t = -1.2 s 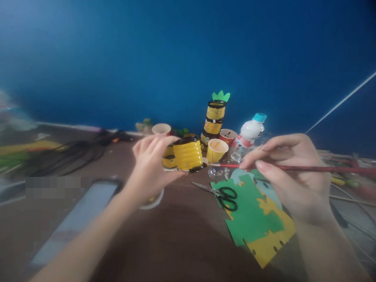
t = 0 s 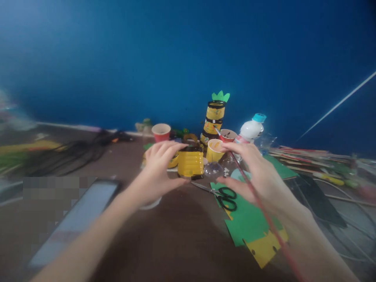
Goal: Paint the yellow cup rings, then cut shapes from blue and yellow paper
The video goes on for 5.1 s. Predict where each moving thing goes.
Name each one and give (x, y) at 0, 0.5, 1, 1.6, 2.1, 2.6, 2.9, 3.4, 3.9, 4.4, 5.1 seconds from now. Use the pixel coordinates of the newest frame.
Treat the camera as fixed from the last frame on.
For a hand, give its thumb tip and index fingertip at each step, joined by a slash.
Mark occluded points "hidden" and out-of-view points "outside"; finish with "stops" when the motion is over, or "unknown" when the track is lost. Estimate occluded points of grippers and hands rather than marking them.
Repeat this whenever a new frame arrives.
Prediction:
yellow ribbed cup ring with black rims: (190, 164) (197, 175) (201, 170) (187, 157) (186, 160) (186, 161) (187, 160) (188, 155) stops
red-handled paintbrush: (254, 193) (222, 192) (237, 193) (293, 155) (276, 162) (275, 161) (275, 161) (276, 156) (275, 154) (277, 152) (277, 151)
left hand: (185, 175)/(186, 148) (194, 191)/(197, 157) (189, 186)/(188, 150) (182, 171)/(176, 143) (181, 171)/(181, 144) (182, 172)/(181, 144) (182, 172)/(181, 144) (182, 169)/(177, 143) stops
right hand: (218, 178)/(220, 146) (205, 188)/(202, 157) (209, 192)/(209, 149) (263, 146)/(262, 132) (244, 158)/(244, 139) (252, 157)/(255, 144) (250, 157)/(252, 145) (263, 141)/(259, 143) (265, 139)/(260, 143) (269, 136)/(264, 142) (262, 138)/(256, 143)

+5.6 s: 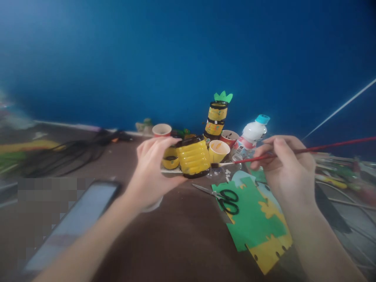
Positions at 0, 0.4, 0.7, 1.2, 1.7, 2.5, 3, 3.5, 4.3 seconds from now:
yellow ribbed cup ring with black rims: (194, 157) (193, 157) (194, 157) (194, 156) (194, 157) (194, 158) (192, 160) (199, 176) (198, 168)
red-handled paintbrush: (289, 153) (296, 173) (297, 179) (297, 185) (298, 175) (292, 183) (289, 165) (226, 189) (250, 199)
left hand: (183, 170)/(180, 143) (182, 171)/(177, 143) (183, 169)/(182, 144) (184, 169)/(182, 144) (184, 172)/(179, 144) (187, 171)/(184, 145) (183, 171)/(185, 146) (194, 187)/(199, 162) (184, 181)/(187, 151)
right hand: (272, 140)/(272, 144) (290, 153)/(283, 154) (286, 161)/(277, 162) (287, 166)/(270, 168) (291, 155)/(283, 157) (280, 167)/(268, 164) (260, 151)/(252, 139) (207, 192)/(205, 158) (218, 183)/(220, 144)

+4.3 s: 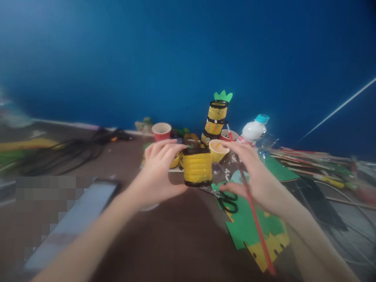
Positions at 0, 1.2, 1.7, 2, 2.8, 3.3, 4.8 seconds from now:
yellow ribbed cup ring with black rims: (197, 167) (192, 161) (192, 161) (194, 162) (192, 161) (193, 162) (189, 158)
red-handled paintbrush: (249, 197) (280, 164) (277, 171) (276, 171) (282, 165) (275, 172) (289, 168)
left hand: (184, 180)/(187, 150) (183, 174)/(182, 146) (182, 174)/(181, 145) (183, 176)/(184, 146) (182, 174)/(180, 145) (183, 175)/(184, 146) (179, 171)/(175, 142)
right hand: (217, 181)/(220, 143) (262, 152)/(263, 140) (262, 163)/(266, 135) (251, 167)/(253, 139) (261, 160)/(263, 139) (250, 167)/(252, 148) (274, 158)/(281, 143)

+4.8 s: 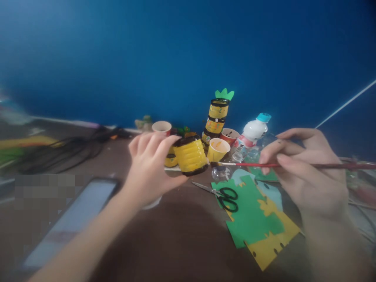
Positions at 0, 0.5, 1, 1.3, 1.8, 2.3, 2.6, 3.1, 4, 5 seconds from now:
yellow ribbed cup ring with black rims: (191, 156) (191, 157) (191, 157) (197, 164) (201, 174) (204, 168) (188, 158) (187, 158) (188, 158) (195, 172)
red-handled paintbrush: (294, 165) (291, 183) (290, 181) (257, 201) (229, 204) (255, 206) (263, 204) (276, 166) (281, 159) (221, 197)
left hand: (180, 169)/(177, 140) (184, 167)/(182, 143) (184, 168)/(183, 143) (189, 173)/(189, 147) (198, 184)/(198, 149) (189, 183)/(191, 149) (181, 171)/(183, 144) (183, 168)/(185, 142) (186, 168)/(184, 142) (199, 190)/(197, 150)
right hand: (278, 155)/(286, 140) (258, 169)/(265, 154) (266, 171)/(261, 172) (219, 184)/(221, 147) (213, 187)/(209, 155) (213, 190)/(214, 147) (225, 174)/(225, 142) (253, 161)/(241, 155) (275, 149)/(265, 148) (206, 186)/(205, 155)

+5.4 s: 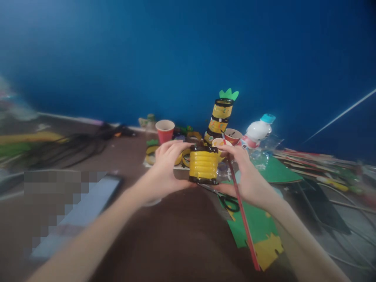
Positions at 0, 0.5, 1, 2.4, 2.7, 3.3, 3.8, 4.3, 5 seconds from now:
yellow ribbed cup ring with black rims: (204, 164) (191, 154) (193, 156) (197, 156) (198, 158) (198, 159) (199, 157) stops
red-handled paintbrush: (240, 201) (283, 166) (281, 169) (288, 160) (286, 165) (286, 169) (289, 168) (292, 165) (296, 164)
left hand: (193, 180)/(193, 146) (183, 166)/(182, 142) (185, 167)/(185, 144) (187, 169)/(184, 144) (191, 170)/(185, 144) (190, 170)/(188, 145) (190, 170)/(186, 144) (188, 170)/(185, 142) (185, 168)/(184, 142)
right hand: (211, 185)/(216, 147) (256, 158)/(247, 141) (257, 158)/(246, 147) (279, 146)/(275, 145) (267, 152)/(261, 151) (276, 154)/(266, 152) (290, 150)/(282, 151) (291, 147)/(284, 149) (297, 145)/(292, 147)

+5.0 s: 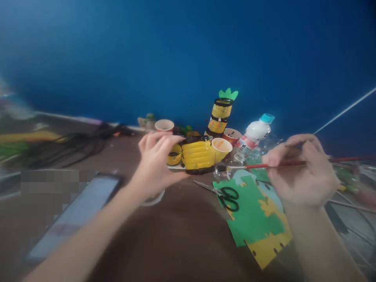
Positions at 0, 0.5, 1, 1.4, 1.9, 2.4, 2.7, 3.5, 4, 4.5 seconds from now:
yellow ribbed cup ring with black rims: (198, 155) (200, 156) (199, 154) (200, 155) (202, 156) (200, 155) (198, 154) (186, 143) (194, 154) (200, 159)
red-handled paintbrush: (297, 163) (295, 165) (301, 160) (291, 159) (286, 158) (288, 157) (289, 156) (306, 152) (291, 163) (287, 166)
left hand: (185, 168)/(184, 141) (188, 169)/(186, 142) (188, 172)/(182, 139) (190, 171)/(185, 140) (192, 173)/(185, 140) (189, 170)/(184, 140) (187, 171)/(183, 139) (176, 140)/(185, 152) (183, 151)/(202, 169) (189, 155)/(207, 171)
right hand: (297, 144)/(292, 146) (289, 149)/(283, 152) (305, 142)/(294, 144) (297, 142)/(281, 146) (288, 140)/(273, 147) (292, 138)/(275, 146) (290, 136)/(276, 145) (293, 138)/(292, 136) (267, 158)/(269, 153) (262, 160)/(262, 158)

